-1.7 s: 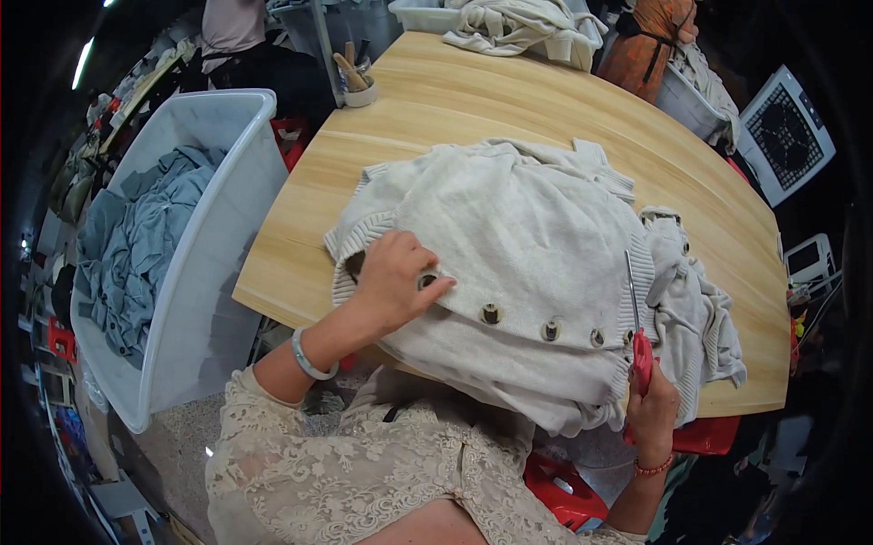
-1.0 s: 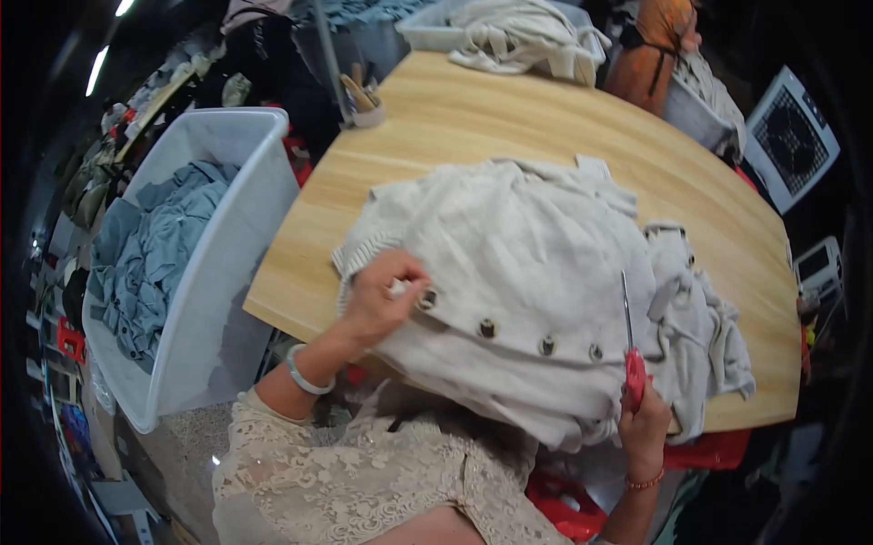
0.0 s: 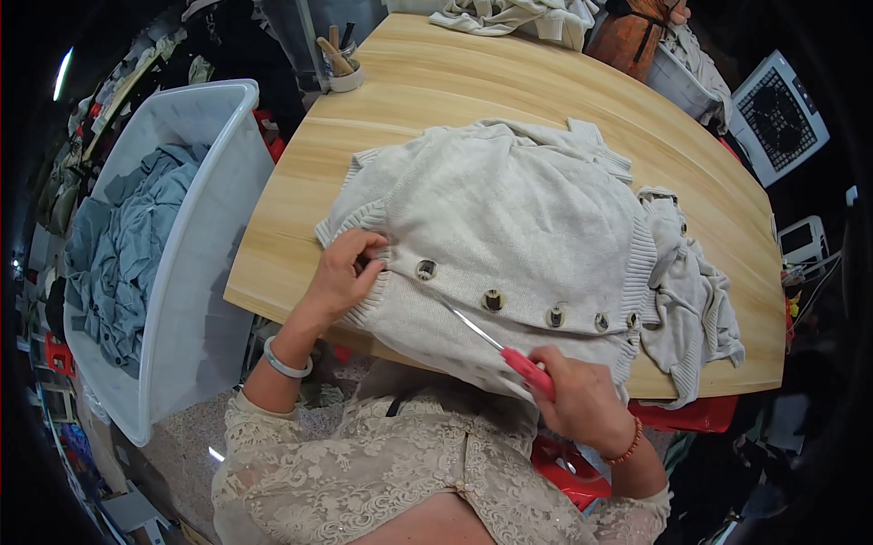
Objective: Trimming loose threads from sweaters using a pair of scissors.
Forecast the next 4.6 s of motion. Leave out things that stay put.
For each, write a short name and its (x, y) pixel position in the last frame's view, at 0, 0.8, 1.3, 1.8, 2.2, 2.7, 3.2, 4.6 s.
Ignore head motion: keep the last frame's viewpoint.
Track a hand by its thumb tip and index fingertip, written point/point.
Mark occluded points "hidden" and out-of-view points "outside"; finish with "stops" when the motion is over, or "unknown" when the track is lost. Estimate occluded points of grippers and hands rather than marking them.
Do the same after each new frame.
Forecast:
red air blow gun with metal nozzle: (516, 361) (515, 368) (557, 387) (580, 408) (590, 410) (600, 415) (628, 406) (727, 294)
cream buttoned knit cardigan: (685, 293) (685, 293) (685, 293) (685, 293) (685, 293) (685, 293) (685, 293) (705, 280)
left hand: (378, 266)/(383, 245) (435, 295)/(447, 273) (483, 309)/(490, 298) (527, 314)/(543, 297) (529, 321)/(534, 295) (571, 328)/(578, 313) (602, 323)/(609, 308) (725, 513)/(755, 485)
right hand: (534, 388)/(537, 362) (532, 397)/(530, 364) (563, 414)/(569, 385) (580, 434)/(590, 414) (591, 434)/(600, 412) (601, 442)/(608, 425) (621, 429)/(631, 415) (708, 308)/(721, 312)

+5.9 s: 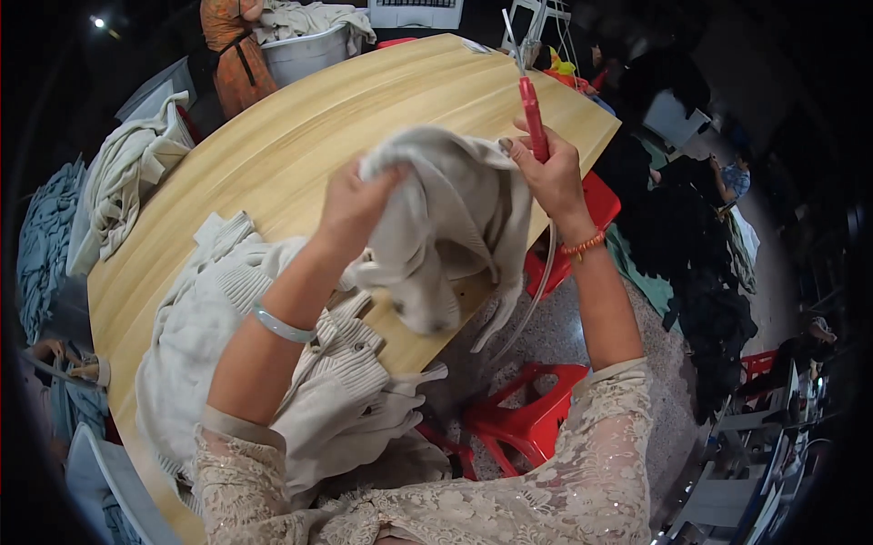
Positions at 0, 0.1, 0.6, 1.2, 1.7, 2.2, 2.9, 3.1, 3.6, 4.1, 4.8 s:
red air blow gun with metal nozzle: (529, 101) (512, 120) (390, 219) (454, 177) (457, 46) (158, 207) (331, 326) (396, 251) (556, 37) (629, 19) (36, 228)
cream buttoned knit cardigan: (443, 218) (420, 195) (400, 229) (408, 236) (397, 233) (218, 348) (215, 335) (240, 328) (344, 223) (369, 132) (171, 389)
left hand: (409, 166)/(409, 165) (358, 106)/(376, 112) (300, 287)/(287, 266) (283, 296)/(278, 254) (250, 223)/(283, 223) (159, 434)/(146, 412) (317, 422)/(266, 372) (242, 359)/(218, 320) (217, 269)/(212, 259) (191, 4)/(214, 13) (127, 511)/(111, 476)
right hand: (510, 141)/(513, 126) (479, 180)/(493, 150) (383, 274)/(406, 243) (453, 206)/(464, 205) (450, 69)/(461, 66) (195, 234)/(200, 208) (352, 391)/(327, 363) (389, 316)/(371, 298) (522, 90)/(523, 74) (588, 36)/(582, 39) (75, 229)/(76, 219)

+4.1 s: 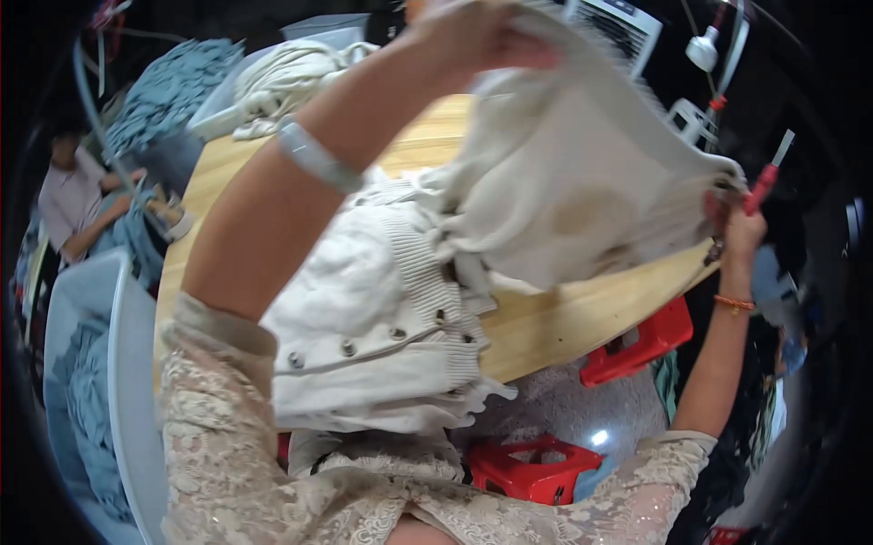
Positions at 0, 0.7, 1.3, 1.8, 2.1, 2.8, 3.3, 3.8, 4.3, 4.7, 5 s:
red air blow gun with metal nozzle: (765, 181) (234, 63) (434, 326) (364, 351) (359, 341) (494, 314) (580, 287) (582, 277) (608, 254) (538, 268) (549, 301)
cream buttoned knit cardigan: (573, 184) (318, 280) (313, 303) (313, 293) (330, 308) (369, 310) (372, 305) (369, 302) (341, 312) (378, 293) (365, 293)
left hand: (525, 16)/(535, 35) (168, 351)/(178, 311) (279, 400)/(283, 382) (297, 393)/(285, 372) (290, 366)/(276, 353) (235, 315)/(226, 297) (229, 338)/(223, 313) (226, 337)/(223, 327) (162, 390)/(163, 384) (291, 355)/(287, 333) (471, 349)/(477, 311)
right hand: (734, 184)/(729, 184) (279, 95)/(282, 88) (435, 368)/(414, 351) (349, 383)/(361, 364) (331, 386)/(353, 342) (476, 356)/(487, 343) (556, 325)/(553, 311) (567, 310)/(570, 302) (571, 297)/(571, 285) (544, 289)/(559, 280) (552, 319)/(558, 292)

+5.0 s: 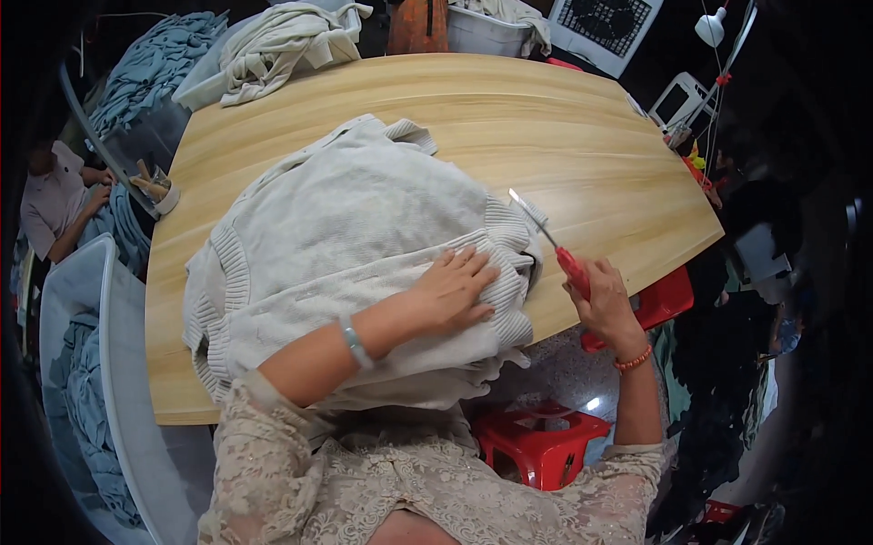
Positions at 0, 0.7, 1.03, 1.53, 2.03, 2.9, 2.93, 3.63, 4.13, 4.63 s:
red air blow gun with metal nozzle: (567, 262) (494, 307) (496, 329) (360, 347) (516, 262) (383, 106) (377, 109) (354, 127) (376, 140) (559, 238)
cream buttoned knit cardigan: (368, 252) (368, 252) (368, 252) (368, 252) (368, 252) (379, 268) (376, 270) (390, 285) (378, 276) (382, 259)
left hand: (487, 312)/(492, 272) (491, 319)/(495, 271) (496, 317)/(498, 271) (490, 312)/(500, 272) (485, 313)/(476, 291) (249, 210)/(234, 205) (248, 205)/(233, 203) (330, 327)/(345, 311) (282, 299)/(293, 285) (264, 329)/(268, 304)
right hand: (571, 280)/(577, 252) (510, 333)/(514, 313) (509, 356)/(511, 333) (393, 359)/(389, 336) (515, 293)/(520, 280) (387, 127)/(401, 138) (382, 129)/(397, 138) (357, 149)/(382, 143) (387, 156)/(399, 150) (563, 254)/(578, 253)

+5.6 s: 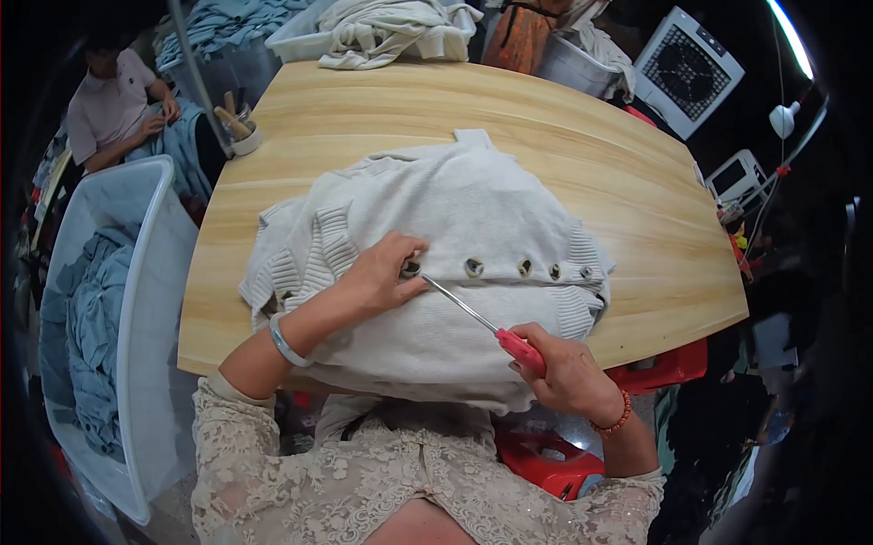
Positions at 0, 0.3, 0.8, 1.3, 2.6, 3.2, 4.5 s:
red air blow gun with metal nozzle: (510, 342) (512, 352) (542, 361) (566, 357) (642, 325) (608, 189) (625, 207)
cream buttoned knit cardigan: hidden hidden (644, 171) (644, 171) (644, 171) (649, 165) (641, 239)
left hand: (420, 283)/(421, 252) (420, 296)/(412, 275) (462, 291)/(464, 276) (511, 287)/(515, 276) (661, 319)/(667, 330) (544, 266)/(711, 279) (592, 263)/(601, 266)
right hand: (520, 366)/(517, 341) (523, 373)/(525, 351) (551, 377)/(551, 358) (574, 376)/(577, 358) (633, 331)/(638, 341) (605, 205)/(610, 209) (616, 224)/(620, 225)

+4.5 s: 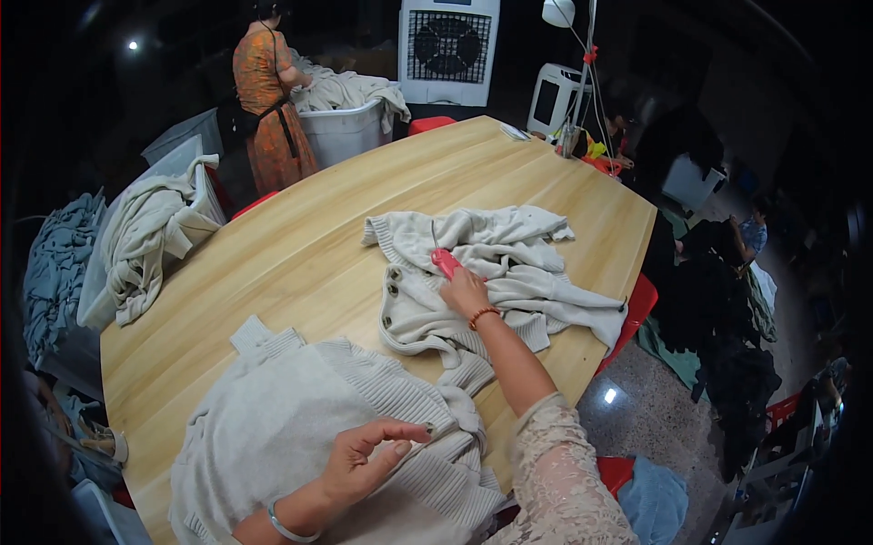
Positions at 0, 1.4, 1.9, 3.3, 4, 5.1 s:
red air blow gun with metal nozzle: (443, 260) hidden (422, 442) (422, 434) (376, 384) (385, 383)
cream buttoned knit cardigan: (484, 279) (541, 425) (288, 531) (306, 510) (285, 489) (262, 473)
left hand: (402, 446)/(419, 431) (247, 478)/(215, 412) (195, 516)/(170, 485) (228, 491)/(187, 474) (242, 521)/(206, 504) (267, 510)/(267, 513)
right hand: (446, 288)/(454, 281) (717, 281)/(701, 248) (432, 492)/(439, 456) (426, 476)/(433, 445) (399, 425)/(393, 391) (399, 419)/(389, 393)

